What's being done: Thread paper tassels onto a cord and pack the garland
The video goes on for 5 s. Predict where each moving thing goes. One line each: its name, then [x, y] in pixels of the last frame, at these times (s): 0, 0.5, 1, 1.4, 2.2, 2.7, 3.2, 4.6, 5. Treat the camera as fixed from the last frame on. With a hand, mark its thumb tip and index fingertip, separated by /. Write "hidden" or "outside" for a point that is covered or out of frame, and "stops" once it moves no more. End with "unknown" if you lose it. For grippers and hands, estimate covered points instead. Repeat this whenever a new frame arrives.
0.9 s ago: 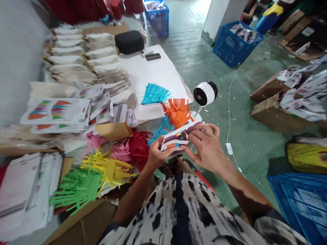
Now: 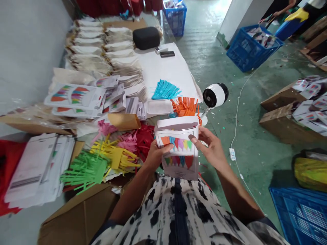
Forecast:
white printed garland package: [179, 150] [178, 152] [181, 164] [178, 168] [175, 172] stops
left hand: [173, 145]/[172, 139] [177, 152]/[172, 142] [180, 160]/[175, 150] [163, 151]/[162, 141] [163, 146]/[160, 139] [165, 146]/[166, 142] [165, 146]/[166, 145] [183, 149]/[182, 148] [179, 149]/[178, 149]
right hand: [193, 139]/[194, 127] [193, 143]/[199, 131] [198, 145]/[196, 139] [196, 150]/[195, 146] [191, 147]/[193, 145] [192, 146]/[190, 145] [192, 146]/[190, 146] [191, 155]/[191, 151] [188, 155]/[187, 150]

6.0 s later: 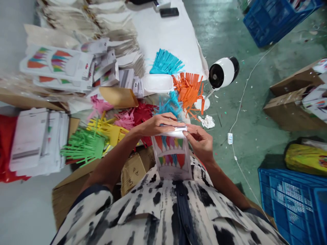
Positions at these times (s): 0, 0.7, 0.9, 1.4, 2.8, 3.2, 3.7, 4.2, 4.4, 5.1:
white printed garland package: [172, 152] [174, 152] [175, 152] [176, 155] [132, 129] [161, 115] [172, 106] stops
glossy yellow sticker sheet: [119, 97] [119, 97] [119, 97] [119, 97] [119, 97] [121, 99] [128, 99] [154, 107] [165, 114] [168, 132]
left hand: [175, 130]/[183, 126] [177, 136]/[180, 122] [174, 138]/[177, 129] [180, 150]/[184, 137] [139, 110]/[143, 108] [107, 95]/[95, 90] [121, 90]/[122, 88] [154, 86]/[156, 88] [172, 93]/[174, 93] [175, 113]/[179, 114]
right hand: [185, 133]/[185, 126] [189, 133]/[186, 127] [194, 135]/[190, 130] [189, 142]/[185, 136] [158, 108]/[160, 108] [170, 98]/[170, 96] [125, 90]/[127, 93] [164, 86]/[165, 91] [182, 92]/[183, 84] [182, 110]/[178, 113]

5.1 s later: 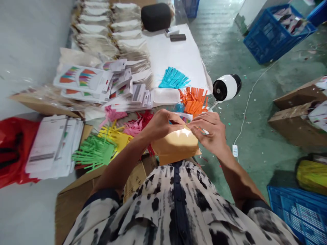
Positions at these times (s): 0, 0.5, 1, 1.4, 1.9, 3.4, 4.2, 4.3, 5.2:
white printed garland package: [187, 119] [187, 119] [187, 119] [187, 119] [187, 119] [187, 119] [181, 128] [183, 130] [185, 126]
glossy yellow sticker sheet: [176, 144] [179, 147] [180, 144] [174, 146] [164, 147] [156, 133] [142, 112] stops
left hand: [184, 127]/[187, 128] [179, 131]/[181, 129] [177, 128]/[181, 129] [176, 131]/[177, 133] [174, 135]/[173, 140] [159, 119]/[162, 121] [183, 117]/[180, 112] [183, 120]/[180, 113] [186, 117]/[188, 108]
right hand: [191, 126]/[187, 128] [187, 130]/[189, 127] [189, 128]/[188, 129] [182, 136]/[182, 134] [177, 138]/[180, 139] [185, 132]/[185, 132] [192, 123]/[201, 113] [190, 122]/[199, 112] [192, 114]/[205, 96]

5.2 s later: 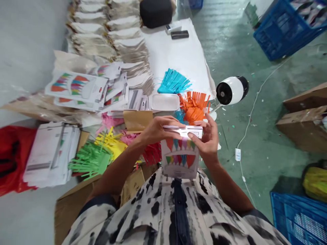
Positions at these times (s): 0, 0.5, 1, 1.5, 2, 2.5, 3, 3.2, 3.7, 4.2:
white printed garland package: [180, 152] [153, 202] [151, 188] [161, 183] [163, 180] [166, 183] [174, 187] [174, 190] [163, 195] [120, 134]
left hand: [183, 139]/[185, 127] [177, 159]/[180, 152] [175, 153]/[178, 147] [179, 152]/[183, 146] [181, 152]/[184, 148] [184, 156]/[186, 153] [187, 159]/[192, 158] [186, 159]/[190, 155] [180, 155]/[184, 150] [126, 131]/[130, 127]
right hand: [190, 134]/[206, 114] [183, 157]/[199, 132] [187, 153]/[196, 136] [182, 152]/[185, 150] [183, 148]/[188, 145] [185, 149]/[192, 139] [192, 149]/[196, 144] [197, 152]/[193, 150] [192, 157]/[190, 148] [174, 131]/[175, 123]

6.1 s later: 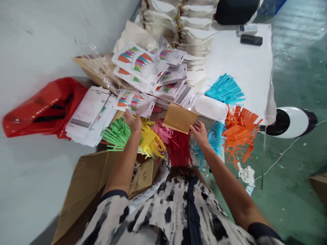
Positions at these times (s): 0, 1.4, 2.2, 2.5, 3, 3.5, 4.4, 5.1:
glossy yellow sticker sheet: [180, 118] [283, 171] outside outside outside [298, 244] outside outside
left hand: [142, 112]/[135, 108] [258, 144]/[243, 137] [276, 176]/[290, 159] [279, 181]/[283, 169] [292, 188]/[271, 169] [275, 176]/[260, 168] [285, 190]/[267, 183] [283, 178]/[255, 179]
right hand: [191, 126]/[194, 122] [316, 187]/outside outside outside outside/[326, 212] outside/[326, 212] outside outside

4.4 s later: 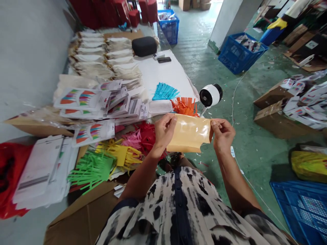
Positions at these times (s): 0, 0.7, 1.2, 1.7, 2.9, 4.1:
glossy yellow sticker sheet: [189, 133] [192, 138] [193, 137] [190, 142] [189, 145] [184, 145]
left hand: [178, 116]/[178, 120] [180, 113]/[178, 124] [179, 116]/[180, 125] [178, 118]/[176, 126] [180, 125]/[180, 126] [181, 125]/[181, 125]
right hand: [212, 121]/[212, 122] [215, 129]/[214, 127] [216, 128]/[216, 128] [213, 129]/[213, 129] [212, 131]/[212, 130] [209, 129]/[211, 121]

